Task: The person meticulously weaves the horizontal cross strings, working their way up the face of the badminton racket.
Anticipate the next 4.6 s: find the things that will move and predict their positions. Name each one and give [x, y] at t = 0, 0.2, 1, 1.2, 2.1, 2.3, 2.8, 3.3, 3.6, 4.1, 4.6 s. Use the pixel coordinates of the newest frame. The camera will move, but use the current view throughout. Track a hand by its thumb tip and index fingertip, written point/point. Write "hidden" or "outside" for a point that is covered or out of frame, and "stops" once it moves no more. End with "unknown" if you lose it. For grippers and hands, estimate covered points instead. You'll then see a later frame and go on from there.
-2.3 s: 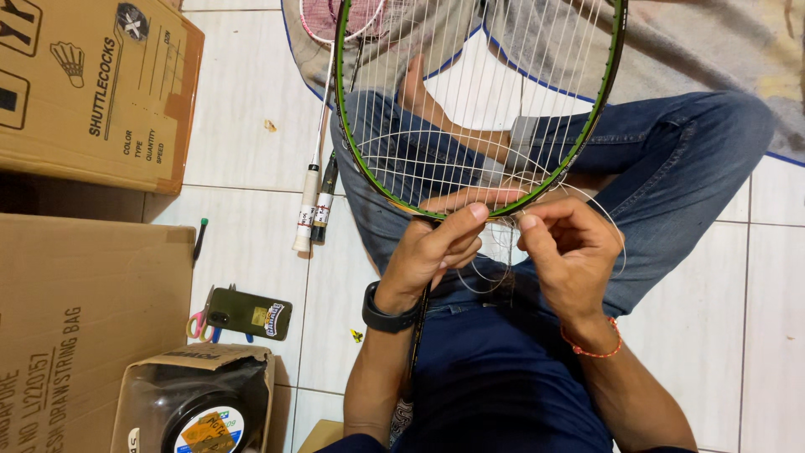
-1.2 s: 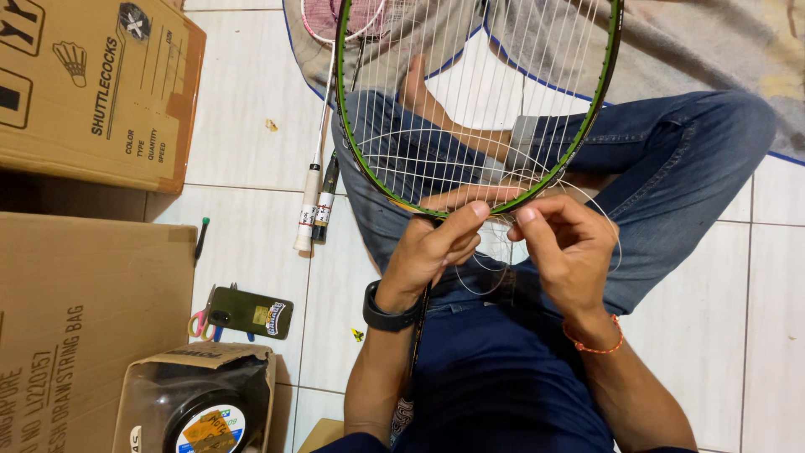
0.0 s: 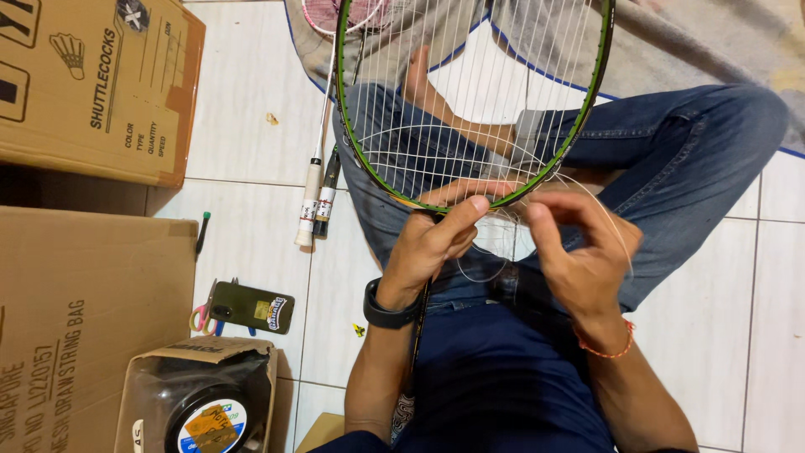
green and black badminton racket: [473, 76] [495, 83] [482, 103] [490, 114] stops
white racket string: [518, 211] [517, 200] [528, 224] [512, 223] [503, 222] [503, 222] [518, 211] [510, 219] [519, 208] [512, 217] [514, 205]
left hand: [485, 202]/[506, 184] [502, 207]/[519, 188] [472, 177]/[445, 168] [473, 189]/[463, 152] [499, 216]/[504, 213] [498, 214]/[502, 213] [517, 220]/[520, 217] [502, 211]/[505, 212] [518, 220]/[514, 222] [506, 212]/[506, 212] [514, 216]/[512, 213]
right hand: [528, 199]/[531, 201] [518, 199]/[521, 184] [560, 264]/[545, 258] [532, 234]/[510, 226] [500, 241]/[497, 233] [501, 243]/[495, 238] [529, 218]/[526, 201] [521, 240]/[512, 229] [527, 211]/[524, 195] [518, 227]/[512, 225] [518, 203]/[516, 191]

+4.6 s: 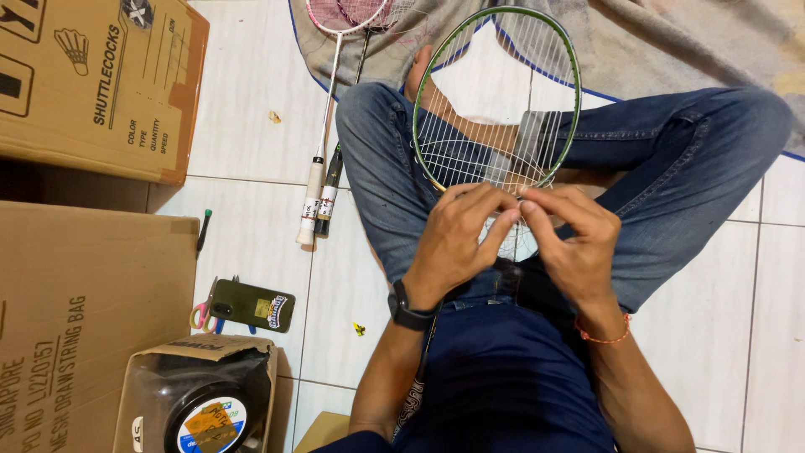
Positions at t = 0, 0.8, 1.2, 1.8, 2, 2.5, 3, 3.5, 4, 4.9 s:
white racket string: [519, 204] [536, 204] [511, 208] [533, 206] [525, 201] [517, 208] [528, 225] [524, 228] [525, 240] [539, 237]
left hand: [520, 214]/[517, 212] [529, 217]/[530, 214] [509, 210]/[508, 211] [530, 215]/[530, 214] [525, 215]/[526, 214] [515, 203]/[512, 201] [495, 203]/[530, 183] [509, 236]/[534, 219] [522, 247]/[533, 231] [533, 239]/[536, 233]
right hand: [523, 202]/[521, 190] [544, 196]/[541, 182] [507, 211]/[506, 206] [549, 203]/[540, 195] [527, 203]/[526, 194] [511, 211]/[516, 215] [532, 264]/[530, 265] [516, 229]/[521, 235] [529, 247]/[530, 249] [545, 244]/[540, 244]

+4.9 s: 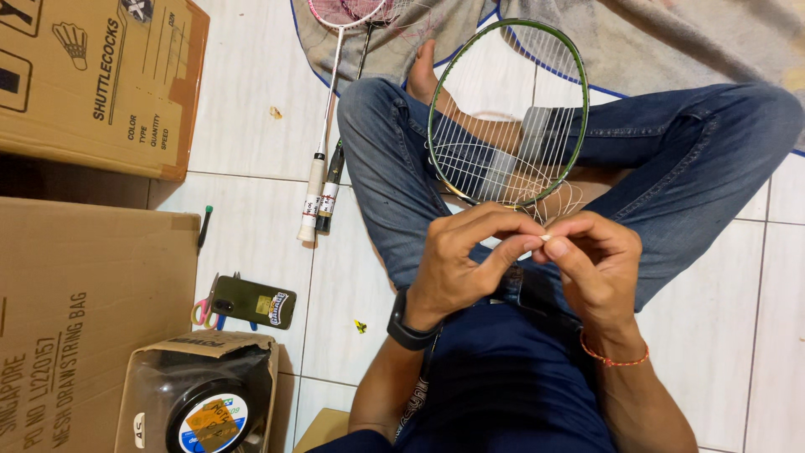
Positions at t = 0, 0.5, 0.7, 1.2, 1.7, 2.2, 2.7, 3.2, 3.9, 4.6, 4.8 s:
white racket string: [543, 235] [540, 224] [539, 222] [532, 211] [539, 220] [538, 220] [531, 217] [529, 218] [539, 222] [534, 220] [532, 219]
left hand: [538, 238]/[542, 232] [535, 225]/[536, 220] [532, 225]/[534, 223] [524, 214]/[521, 222] [529, 219]/[527, 227] [527, 219]/[526, 225] [523, 216]/[523, 221] [516, 214]/[515, 222] [528, 221]/[527, 228] [525, 217]/[522, 224] [524, 217]/[521, 222]
right hand: [549, 243]/[544, 243] [542, 223]/[547, 218] [542, 223]/[542, 219] [548, 197]/[541, 196] [548, 216]/[546, 207] [550, 215]/[552, 208] [531, 226]/[541, 214] [541, 228]/[548, 218] [548, 219]/[552, 216] [543, 218]/[556, 215] [540, 222]/[551, 215]

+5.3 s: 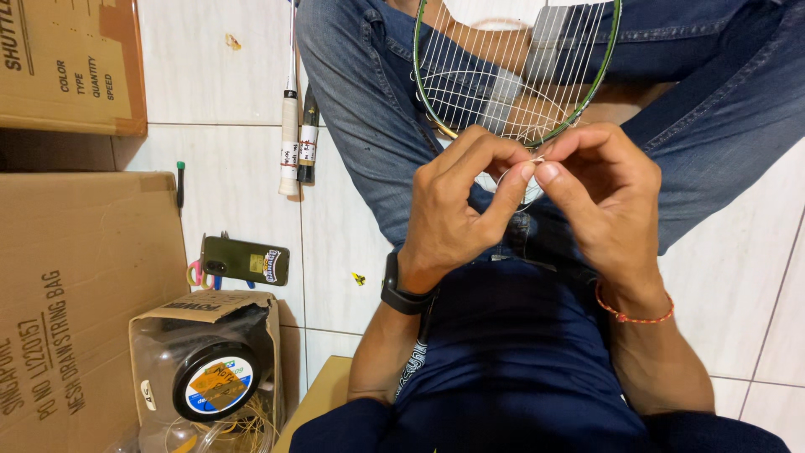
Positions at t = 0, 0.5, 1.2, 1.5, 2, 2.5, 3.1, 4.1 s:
right hand: [540, 166]/[553, 158] [539, 172]/[554, 164] [539, 168]/[554, 161] [538, 165]/[553, 160] [538, 173]/[561, 163] [549, 150]/[543, 155] [549, 157]/[550, 153] [550, 158]/[555, 153]

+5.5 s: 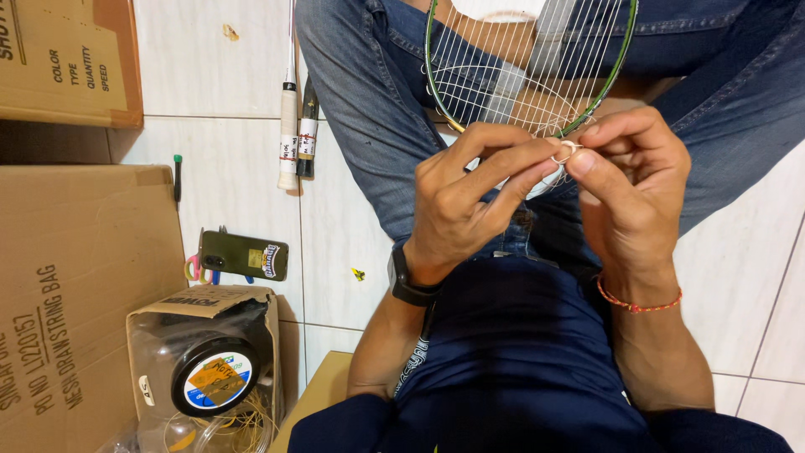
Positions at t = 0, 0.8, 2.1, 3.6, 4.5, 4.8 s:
white racket string: [565, 151] [564, 150] [561, 151] [564, 149] [565, 149] [558, 173]
left hand: [552, 158]/[555, 144] [547, 157]/[557, 146] [550, 162]/[556, 157] [557, 173]/[571, 157] [557, 168]/[572, 152] [553, 172]/[572, 148]
right hand: [573, 155]/[596, 141] [567, 155]/[586, 143] [568, 161]/[588, 148] [577, 168]/[580, 156] [574, 155]/[580, 147] [573, 164]/[575, 153]

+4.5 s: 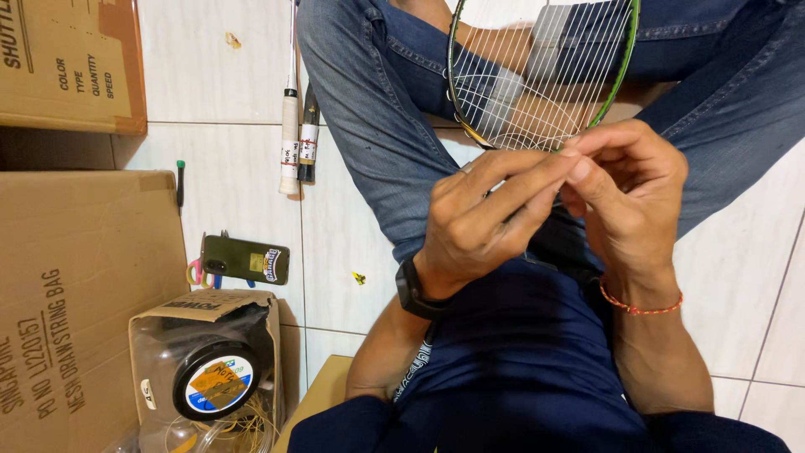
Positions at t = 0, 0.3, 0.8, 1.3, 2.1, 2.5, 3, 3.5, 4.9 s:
white racket string: [561, 154] [554, 177] [553, 183] [552, 183] [558, 168] [553, 171] [550, 169] [553, 170] [562, 168]
left hand: [552, 171]/[567, 156] [548, 176]/[567, 152] [542, 180]/[558, 170] [539, 181]/[556, 162] [553, 179]/[565, 150] [536, 168]/[554, 154] [531, 163]/[552, 149] [536, 164]/[560, 149] [524, 198]/[559, 187]
right hand: [570, 159]/[576, 151] [569, 167]/[571, 157] [561, 177]/[560, 165] [564, 185]/[564, 177] [563, 168]/[569, 157] [554, 159]/[568, 153] [552, 153]/[560, 148] [561, 153]/[565, 149] [555, 196]/[564, 188]

